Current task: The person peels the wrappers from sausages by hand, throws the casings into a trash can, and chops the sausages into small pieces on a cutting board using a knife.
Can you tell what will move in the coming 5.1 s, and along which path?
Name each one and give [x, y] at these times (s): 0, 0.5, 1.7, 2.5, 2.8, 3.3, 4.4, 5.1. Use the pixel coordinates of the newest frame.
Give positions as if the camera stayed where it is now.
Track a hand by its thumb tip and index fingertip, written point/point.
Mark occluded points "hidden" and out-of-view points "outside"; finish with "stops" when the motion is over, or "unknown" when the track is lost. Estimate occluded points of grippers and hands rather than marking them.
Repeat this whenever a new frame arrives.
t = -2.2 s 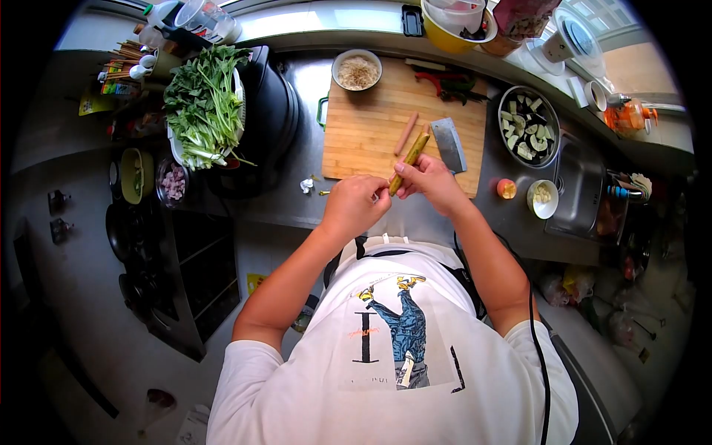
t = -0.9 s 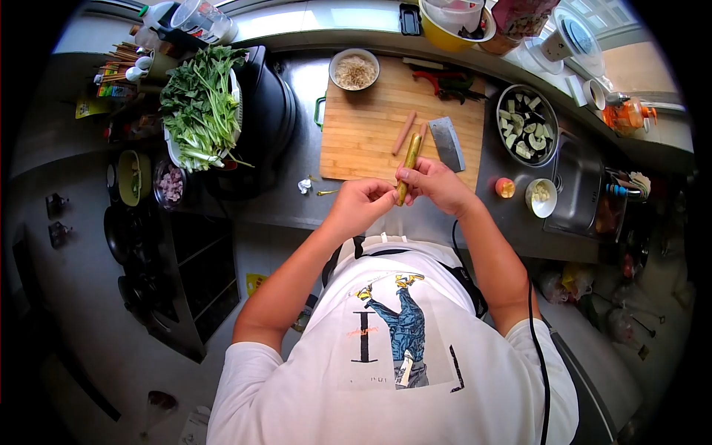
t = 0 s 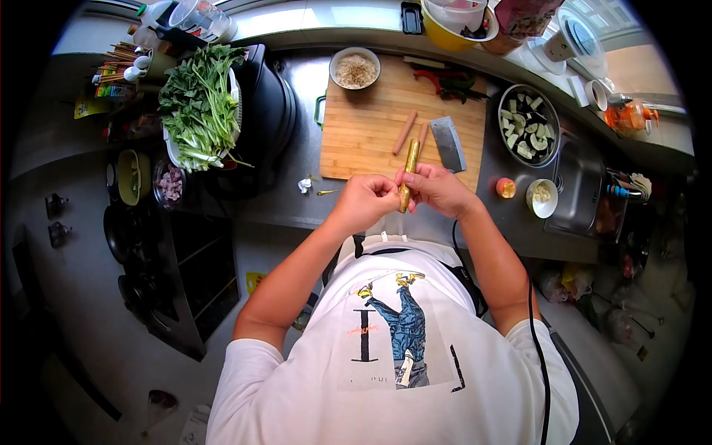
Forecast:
pink sausage: [408, 176] [401, 171] [406, 175] [403, 173] [400, 173] [403, 177] [396, 166] [393, 168]
yellow sausage wrapper: [408, 176] [401, 171] [406, 173] [403, 171] [400, 171] [401, 172] [394, 161] [391, 164]
left hand: [398, 196]/[396, 202] [393, 194]/[390, 198] [399, 190]/[401, 197] [398, 190]/[398, 190] [397, 190]/[395, 190] [397, 188]/[395, 196] [392, 176]/[389, 178] [388, 173]/[386, 175]
right hand: [405, 175]/[397, 182] [399, 170]/[396, 179] [404, 177]/[398, 181] [396, 179]/[401, 180] [395, 179]/[400, 181] [400, 183]/[387, 167] [398, 189]/[389, 165] [394, 188]/[389, 171]

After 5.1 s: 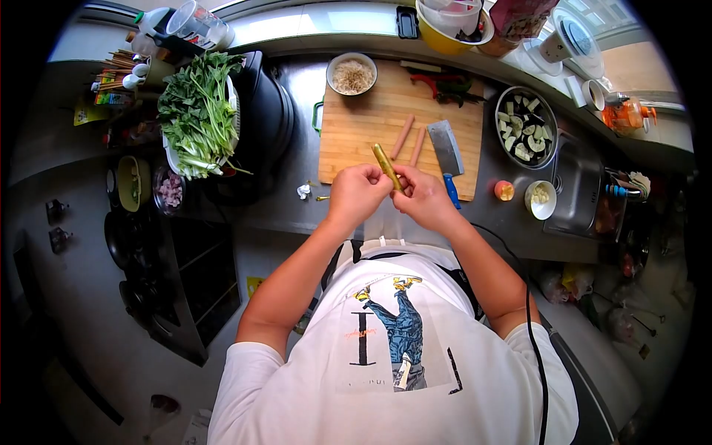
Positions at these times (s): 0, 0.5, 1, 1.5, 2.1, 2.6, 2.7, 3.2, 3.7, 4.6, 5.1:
pink sausage: [390, 174] [392, 178] [390, 176] [388, 180] [394, 184] [398, 180] [402, 183] [410, 178] [419, 165] [415, 182] [407, 189]
yellow sausage wrapper: [388, 170] [390, 173] [387, 174] [386, 177] [387, 179] [391, 174] [396, 177] [404, 178] [409, 165] [405, 194] [397, 188]
left hand: [386, 178]/[383, 181] [385, 175]/[389, 178] [382, 173]/[380, 176] [380, 176]/[378, 183] [381, 181]/[382, 186] [387, 167]/[390, 173] [390, 171]/[392, 178] [398, 168]/[396, 178] [417, 194]/[400, 194] [403, 191]/[401, 196] [402, 165]/[397, 173]
right hand: [392, 194]/[387, 177] [398, 187]/[384, 180] [391, 195]/[387, 177] [393, 199]/[390, 177] [386, 188]/[388, 184] [389, 182]/[389, 182] [390, 179]/[390, 178] [405, 162]/[399, 165] [422, 146]/[412, 144] [413, 171]/[406, 173] [401, 188]/[399, 175]

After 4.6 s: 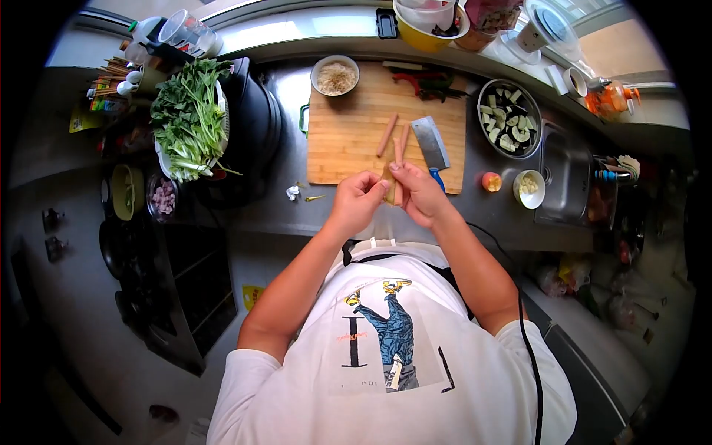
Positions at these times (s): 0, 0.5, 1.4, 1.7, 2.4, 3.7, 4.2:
pink sausage: [398, 172] [392, 181] [387, 189] [376, 187] [424, 157] [413, 149] [413, 149]
yellow sausage wrapper: [389, 185] [381, 181] [376, 184] [358, 178] [306, 215] hidden [303, 290]
crumpled white scrap: [293, 192] [293, 192] [293, 192] [293, 192] [293, 192] [321, 199] hidden
left hand: [387, 182]/[386, 188] [385, 158]/[382, 166] [370, 157]/[376, 165] [347, 154]/[357, 160] [298, 202]/[304, 207] [314, 196]/[313, 195] [297, 272]/[297, 275]
right hand: [396, 162]/[389, 164] [386, 179]/[384, 168] [386, 167]/[377, 162] [373, 171]/[365, 170] [411, 156]/[412, 160] [324, 205]/[323, 191] [350, 219]/[349, 213]

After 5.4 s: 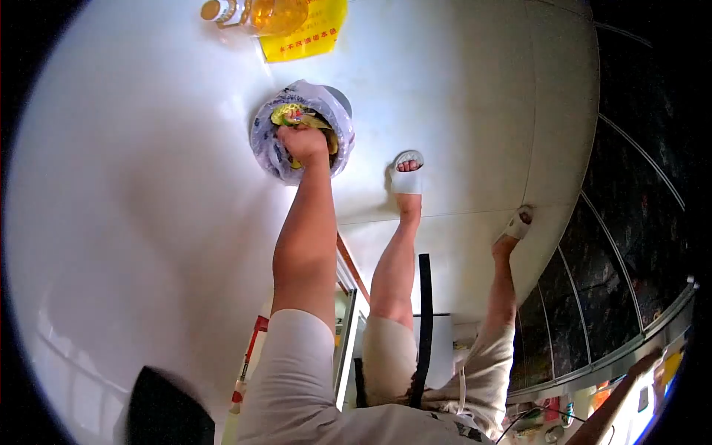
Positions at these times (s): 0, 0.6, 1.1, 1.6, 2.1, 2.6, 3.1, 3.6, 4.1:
pink sausage: [659, 346] [659, 346] [659, 346] [659, 346] [659, 346] [659, 346] [657, 331] [656, 341] [656, 343]
yellow sausage wrapper: [326, 141] [307, 150] [307, 150] [307, 150] hidden hidden hidden hidden hidden
cleaver with blue handle: [638, 362] [638, 362] [638, 362] [638, 362] [638, 362] [638, 365] [648, 361] [657, 363] [659, 362]
left hand: [297, 121]/[291, 122] [287, 137]/[287, 134] [258, 163]/[265, 152] [274, 199]/[280, 186] [630, 380]/[632, 365] [649, 367]/[657, 361] [654, 351]/[655, 344] [656, 354]/[664, 345] [656, 355]/[664, 345]
right hand: [660, 344]/[664, 337] [662, 338]/[664, 334] [657, 329]/[656, 331] [649, 315]/[647, 314] [655, 366]/[651, 361] [620, 378]/[625, 374] [639, 374]/[637, 369] [647, 374]/[646, 370] [648, 375]/[647, 370]

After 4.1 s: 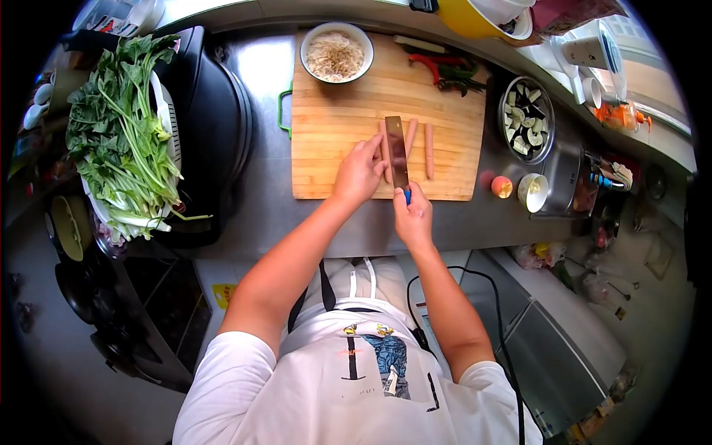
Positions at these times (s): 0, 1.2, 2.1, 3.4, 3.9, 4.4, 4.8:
pink sausage: [386, 151] [387, 149] [386, 148] [411, 150] stops
cleaver with blue handle: [396, 152] [399, 152] [396, 150] [425, 152] [424, 153] [425, 150] [422, 147]
left hand: [384, 164]/[381, 136] [387, 164]/[385, 136] [388, 162]/[386, 135] [402, 154]/[404, 134] stops

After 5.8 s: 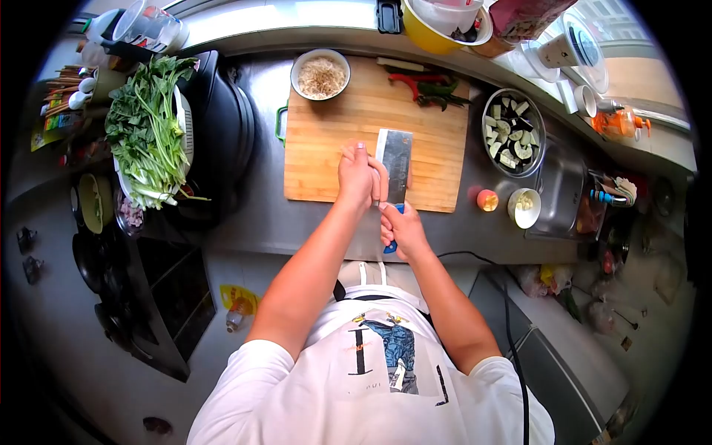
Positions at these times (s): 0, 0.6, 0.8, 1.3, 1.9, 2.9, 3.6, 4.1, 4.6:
pink sausage: [375, 184] [370, 174] [369, 171] [365, 164] [365, 164] [365, 164] [365, 153] [362, 158] [381, 161]
pink sausage: [391, 157] [391, 157] [390, 150] [362, 154] [362, 154] [362, 154] [373, 144] [369, 152] [388, 161]
pink sausage: [409, 175] [409, 175] [409, 175] [409, 162] [407, 164] [397, 174] [386, 157] [380, 160] [391, 168]
cleaver with blue handle: [394, 166] [428, 159] [428, 156] [419, 160] [417, 162] [415, 174] [433, 165] [393, 151] [412, 141]
left hand: [361, 145]/[370, 153] [368, 145]/[346, 136] [396, 165]/[383, 142] [405, 165]/[404, 153] [404, 165]/[405, 150] [410, 151]/[416, 149] [368, 147]/[346, 142] [379, 173]/[355, 146] [379, 177]/[381, 153]
right hand: [381, 205]/[385, 208] [420, 190]/[424, 196] [422, 187]/[426, 194] [416, 191]/[420, 195] [414, 193]/[420, 197] [409, 212]/[415, 216] [430, 197]/[433, 202] [409, 180]/[417, 177] [419, 173]/[426, 175]

